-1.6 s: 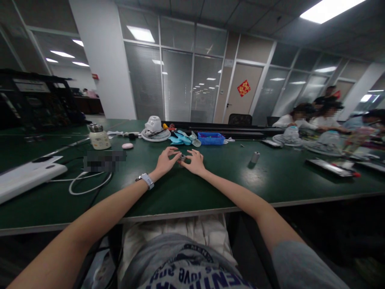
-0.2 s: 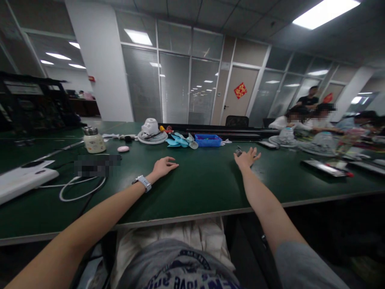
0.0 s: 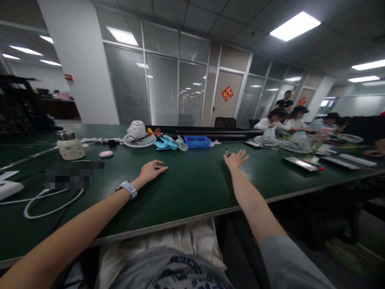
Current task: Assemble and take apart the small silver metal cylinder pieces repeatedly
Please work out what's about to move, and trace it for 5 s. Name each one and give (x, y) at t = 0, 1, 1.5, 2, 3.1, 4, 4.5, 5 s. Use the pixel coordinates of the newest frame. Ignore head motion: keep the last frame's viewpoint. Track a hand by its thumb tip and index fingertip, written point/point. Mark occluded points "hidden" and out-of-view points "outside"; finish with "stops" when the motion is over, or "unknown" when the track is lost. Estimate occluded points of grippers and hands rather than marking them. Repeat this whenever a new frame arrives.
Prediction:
small silver metal cylinder: (228, 153) (229, 155) (229, 155) hidden (227, 153) (168, 167) (169, 166) (226, 153)
thin metal pin: hidden (166, 171) (189, 156) (224, 146) hidden hidden hidden hidden
left hand: (168, 168)/(164, 165) (155, 155)/(154, 160) (155, 156)/(155, 161) (155, 156)/(155, 161) (158, 158)/(156, 162) (168, 161)/(166, 158) (163, 169)/(160, 166) (162, 164)/(160, 165)
right hand: (226, 156)/(233, 157) (165, 173)/(163, 171) (192, 157)/(186, 156) (228, 148)/(223, 146) (225, 154)/(229, 149) (162, 172)/(165, 157) (164, 172)/(166, 157) (222, 157)/(226, 152)

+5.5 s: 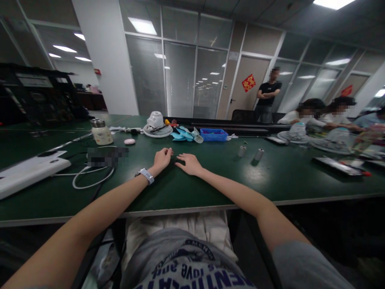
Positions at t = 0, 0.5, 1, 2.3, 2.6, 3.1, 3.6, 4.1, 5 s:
small silver metal cylinder: (259, 155) (259, 155) (259, 155) (240, 134) (183, 155) (184, 156) (193, 148) (257, 151) (255, 154)
thin metal pin: (175, 162) (174, 159) (239, 139) hidden hidden hidden hidden hidden hidden
left hand: (171, 149)/(172, 153) (172, 150)/(172, 154) (173, 151)/(173, 155) (174, 153)/(174, 156) (178, 150)/(176, 152) (182, 148)/(179, 143) (177, 159)/(173, 153) (175, 154)/(172, 153) (168, 151)/(165, 149)
right hand: (176, 164)/(176, 157) (173, 163)/(173, 159) (240, 139)/(240, 139) (234, 136)/(242, 128) (179, 160)/(179, 148) (179, 162)/(181, 143) (189, 151)/(192, 135) (252, 154)/(263, 145) (178, 163)/(172, 161)

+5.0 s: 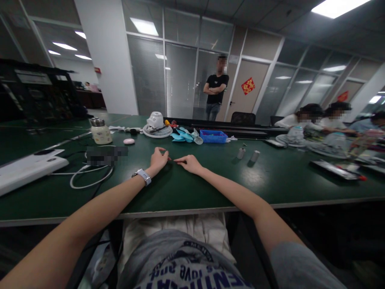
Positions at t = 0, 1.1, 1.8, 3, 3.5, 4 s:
small silver metal cylinder: (241, 153) (241, 153) (240, 150) (187, 155) (187, 155) (237, 148)
thin metal pin: (173, 161) (255, 146) hidden hidden hidden hidden
left hand: (168, 152)/(165, 150) (169, 153)/(167, 151) (170, 154)/(168, 152) (182, 146)/(176, 141) (174, 152)/(169, 151) (171, 149)/(168, 152)
right hand: (178, 164)/(172, 162) (258, 149)/(256, 147) (237, 152)/(240, 148) (183, 161)/(186, 147) (181, 162)/(183, 152) (232, 149)/(238, 144)

